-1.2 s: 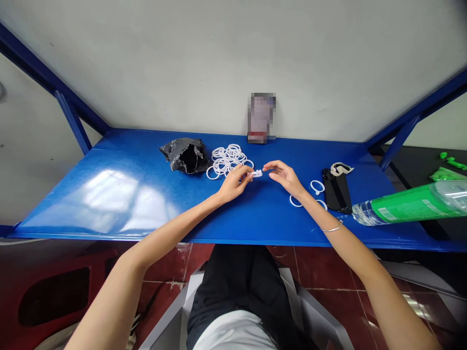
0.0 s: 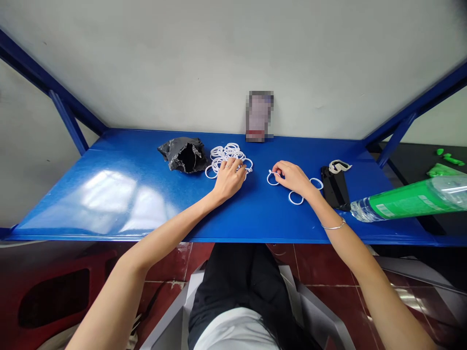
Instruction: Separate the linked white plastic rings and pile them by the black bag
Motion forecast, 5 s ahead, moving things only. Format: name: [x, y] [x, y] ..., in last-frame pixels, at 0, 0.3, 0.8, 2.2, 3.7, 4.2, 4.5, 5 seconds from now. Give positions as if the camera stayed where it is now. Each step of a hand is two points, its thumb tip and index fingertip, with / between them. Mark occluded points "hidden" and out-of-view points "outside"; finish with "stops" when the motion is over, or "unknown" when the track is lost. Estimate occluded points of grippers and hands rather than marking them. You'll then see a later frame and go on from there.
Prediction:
white plastic ring: [273, 178] [262, 180] [258, 181] [258, 184] [258, 181] [257, 179] [256, 173] [242, 176]
left hand: [245, 170]/[246, 168] [257, 181]/[254, 176] [256, 179]/[256, 180] [260, 182]/[249, 189] [260, 178]/[245, 185] [257, 178]/[250, 188] [255, 178]/[254, 184] [238, 166]/[240, 168]
right hand: [276, 174]/[274, 174] [264, 175]/[264, 177] [260, 179]/[261, 181] [258, 179]/[260, 187] [260, 175]/[267, 183] [262, 175]/[260, 180] [266, 172]/[263, 172] [296, 168]/[298, 168]

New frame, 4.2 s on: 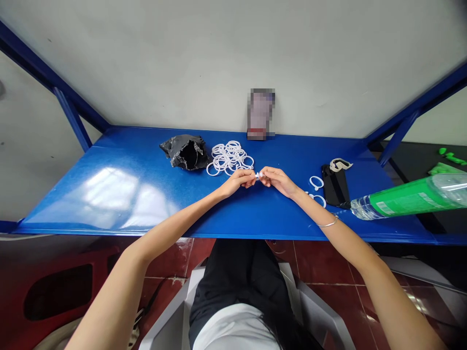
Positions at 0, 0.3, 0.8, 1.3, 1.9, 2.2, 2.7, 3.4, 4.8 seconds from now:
white plastic ring: [258, 176] [257, 171] [243, 173] [243, 173] [243, 173] [243, 173] [243, 173] hidden hidden
white plastic ring: [316, 182] [316, 182] [316, 182] [316, 181] [282, 181] [270, 190] [267, 190] [262, 180] [257, 179]
left hand: [258, 175]/[251, 185] [256, 175]/[255, 181] [240, 164]/[241, 166] [238, 164]/[239, 165] [250, 173]/[254, 173] [260, 186]/[261, 183] [264, 196]/[265, 195] [262, 176]/[259, 184] [259, 169]/[245, 181]
right hand: [263, 172]/[261, 177] [267, 169]/[264, 169] [297, 166]/[299, 166] [306, 175]/[308, 170] [276, 180]/[271, 170] [265, 178]/[263, 168] [273, 185]/[266, 185] [262, 176]/[261, 184] [263, 170]/[267, 179]

